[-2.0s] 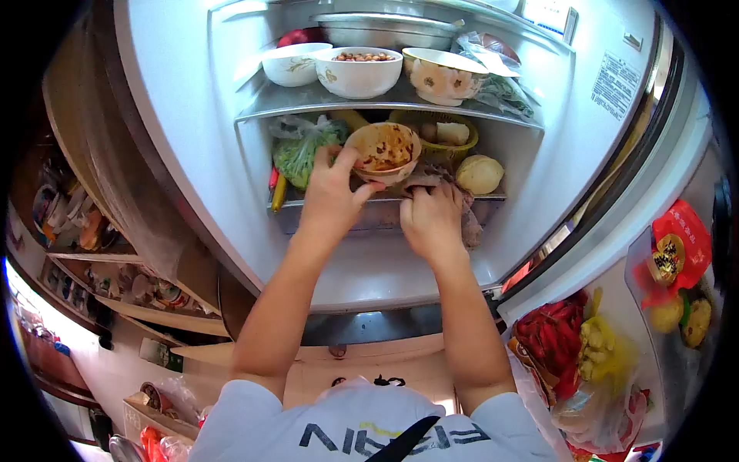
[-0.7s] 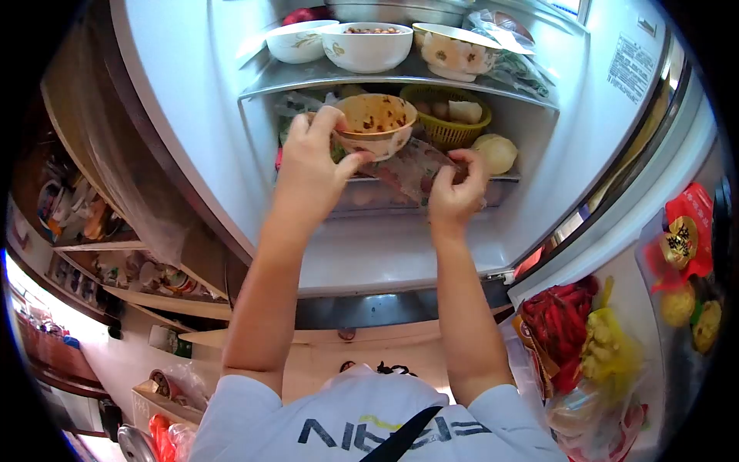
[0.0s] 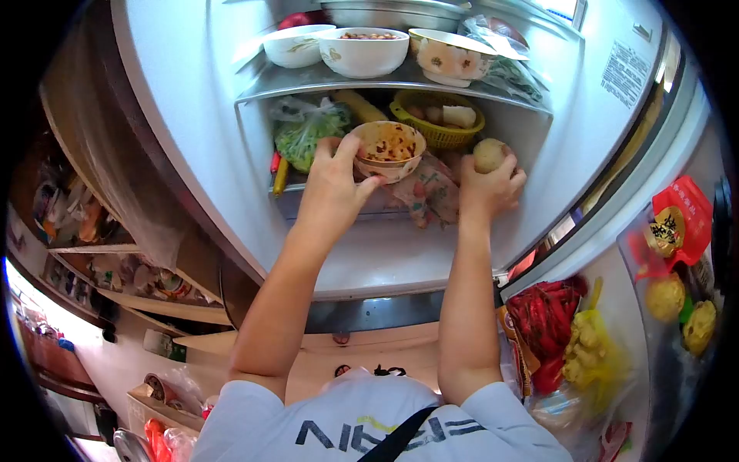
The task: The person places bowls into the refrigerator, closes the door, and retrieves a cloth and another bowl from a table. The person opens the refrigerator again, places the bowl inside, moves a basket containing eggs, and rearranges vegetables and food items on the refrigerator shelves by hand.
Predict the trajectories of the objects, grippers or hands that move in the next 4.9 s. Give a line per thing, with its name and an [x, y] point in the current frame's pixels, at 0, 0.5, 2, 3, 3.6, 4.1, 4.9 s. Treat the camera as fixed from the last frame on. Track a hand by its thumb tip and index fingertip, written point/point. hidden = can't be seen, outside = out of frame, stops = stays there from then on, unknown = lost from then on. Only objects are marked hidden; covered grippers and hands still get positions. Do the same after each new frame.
pale peeled round vegetable: [492, 156] [502, 156] [494, 161] [494, 159] outside outside outside
right hand: [473, 159]/[507, 148] [490, 157]/[521, 153] [515, 159]/[513, 166] [491, 164]/[515, 154] outside outside [454, 120]/[464, 123]

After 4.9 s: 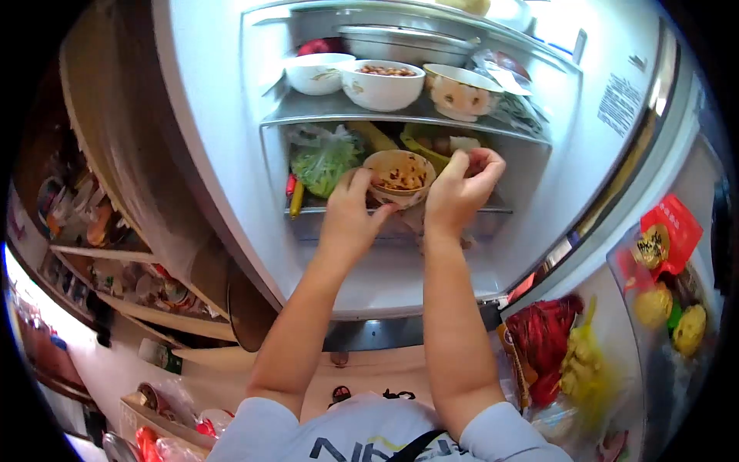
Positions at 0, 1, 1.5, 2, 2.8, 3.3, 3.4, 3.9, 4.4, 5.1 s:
floral bowl with chili sauce residue: [398, 179] [378, 168] [371, 163] [376, 167] [358, 166] [354, 165] [353, 165] [351, 166] [352, 167] [376, 167]
pinkish patterned cloth: [413, 219] [423, 199] [449, 207] [437, 208] [444, 201] [429, 206] [429, 206] [431, 213] [425, 209] [440, 209]
left hand: [393, 208]/[373, 180] [365, 195]/[346, 172] [358, 190]/[339, 168] [363, 192]/[345, 170] [343, 192]/[326, 170] [341, 191]/[322, 169] [340, 189]/[321, 168] [334, 192]/[317, 170] [333, 191]/[318, 169] [355, 193]/[343, 170]
right hand: [463, 153]/[472, 156] [447, 211]/[448, 195] [410, 200]/[423, 186] [438, 214]/[454, 205] [414, 211]/[437, 186] [406, 219]/[409, 193] [405, 219]/[408, 195] [417, 219]/[415, 199] [376, 218]/[383, 192] [414, 206]/[430, 191]

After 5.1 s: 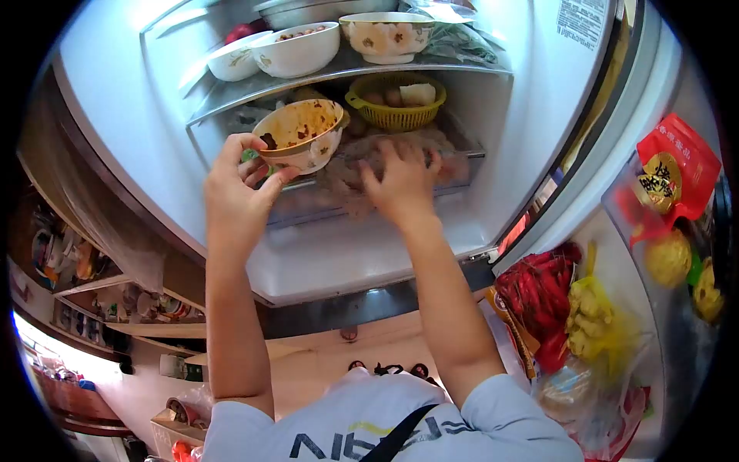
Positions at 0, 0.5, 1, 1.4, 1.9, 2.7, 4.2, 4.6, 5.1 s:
floral bowl with chili sauce residue: [299, 135] [311, 138] [339, 142] [343, 140] [314, 135] outside outside stops
pinkish patterned cloth: [387, 165] [437, 154] [419, 157] [412, 163] [408, 164] [403, 163] [410, 163] stops
left hand: [282, 168]/[264, 148] [293, 169]/[274, 148] [328, 173]/[306, 150] [326, 178]/[302, 150] [286, 182]/[256, 147] unknown
right hand: [365, 167]/[381, 148] [421, 150]/[434, 136] [406, 155]/[416, 141] [403, 154]/[410, 140] [399, 151]/[407, 141] [400, 152]/[408, 143] [398, 155]/[412, 146] [399, 156]/[414, 147] [406, 154]/[415, 147]

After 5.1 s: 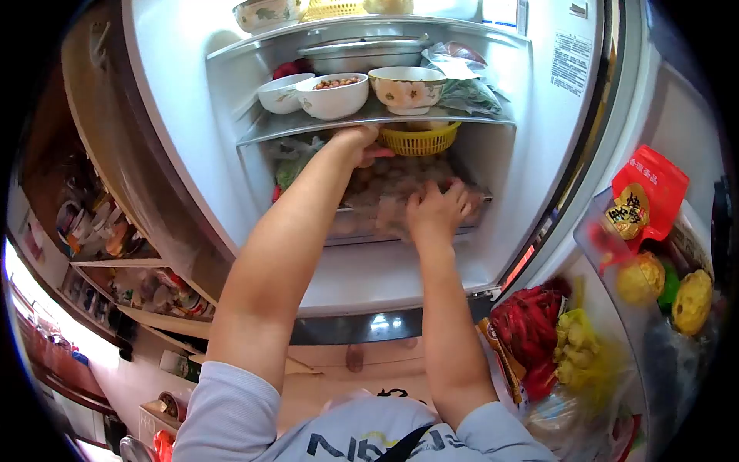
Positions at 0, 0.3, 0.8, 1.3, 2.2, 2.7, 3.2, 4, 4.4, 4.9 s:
pinkish patterned cloth: [425, 204] [432, 191] [456, 169] [417, 181] [461, 170] hidden hidden [426, 180] [435, 170] [464, 158]
yellow plastic basket of eggs: [418, 136] [415, 139] [419, 145] [435, 145] [417, 147] [397, 150] [390, 136] [415, 139] [392, 139] [389, 204]
left hand: [385, 116]/[379, 125] [382, 119]/[380, 126] [381, 133]/[383, 130] [398, 132]/[404, 133] [378, 132]/[379, 126] [355, 136]/[356, 138] [357, 112]/[361, 116] [382, 116]/[382, 119] [353, 125]/[353, 124] [340, 201]/[342, 211]
right hand: [419, 194]/[428, 188] [451, 170]/[458, 165] [472, 149]/[458, 139] [458, 149]/[433, 129] [480, 154]/[478, 154] [444, 128]/[456, 122] [425, 163]/[421, 156] [406, 177]/[418, 169] [433, 171]/[438, 170] [459, 159]/[463, 154]

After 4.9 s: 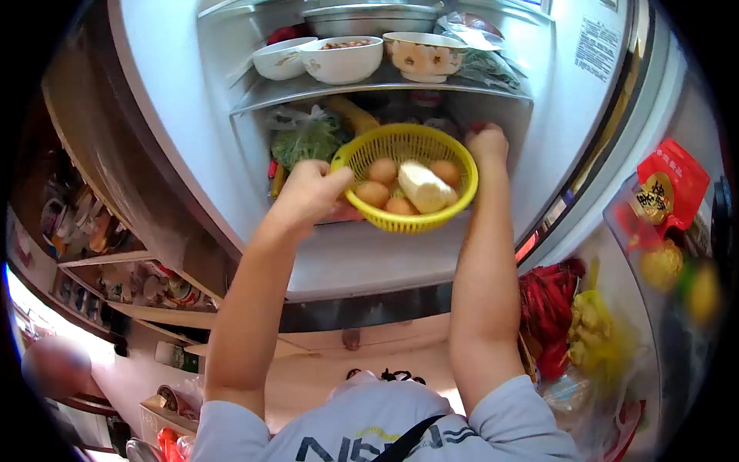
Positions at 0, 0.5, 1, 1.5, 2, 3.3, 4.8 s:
pinkish patterned cloth: [473, 131] [443, 138] [431, 136] [461, 128] [469, 135] [449, 137] [392, 115]
yellow plastic basket of eggs: [408, 178] [395, 233] [393, 237] [395, 241] [402, 243] [383, 251] [389, 267]
left hand: [351, 174]/[351, 186] [339, 233]/[339, 240] [339, 237]/[339, 243] [345, 241]/[346, 245] [352, 242]/[353, 246] [340, 254]/[342, 257] [346, 279]/[340, 287]
right hand: [469, 131]/[472, 126] [465, 130]/[473, 131] [427, 139]/[426, 124] [472, 90]/[469, 94] [465, 104]/[468, 112] [450, 142]/[446, 127] [387, 118]/[381, 111]

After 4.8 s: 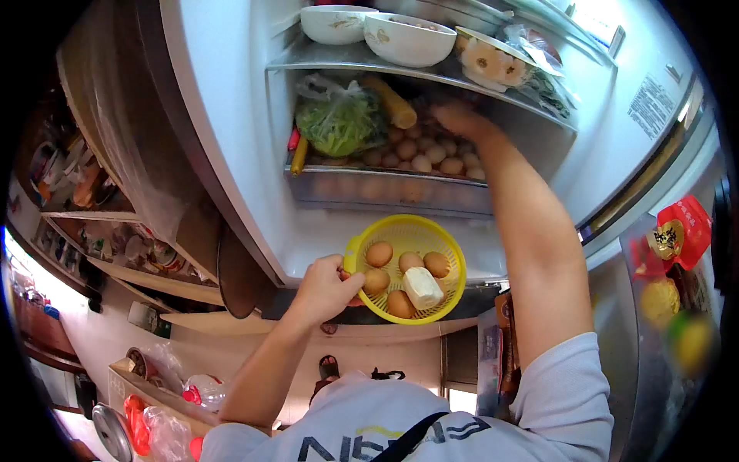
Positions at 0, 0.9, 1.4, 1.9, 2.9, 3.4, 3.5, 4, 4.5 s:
pinkish patterned cloth: [430, 110] [423, 146] [472, 129] [425, 146] [479, 135] [428, 107] [425, 109] [436, 131] [437, 136]
yellow plastic basket of eggs: [406, 269] [412, 273] [414, 274] [412, 276] [401, 280] [397, 288] [397, 288] [400, 279] [413, 220]
left hand: [359, 275]/[350, 281] [362, 270]/[359, 272] [364, 268]/[359, 272] [365, 268]/[362, 271] [352, 277]/[346, 281] [346, 290]/[340, 293] [347, 292]/[342, 294] [342, 278]/[341, 280] [346, 212]/[344, 219]
right hand: [425, 111]/[418, 102] [439, 154]/[427, 140] [481, 121]/[468, 120] [405, 176]/[409, 146] [473, 135]/[475, 128] [420, 105]/[414, 102] [412, 112]/[406, 105] [440, 140]/[436, 126] [449, 158]/[431, 143]

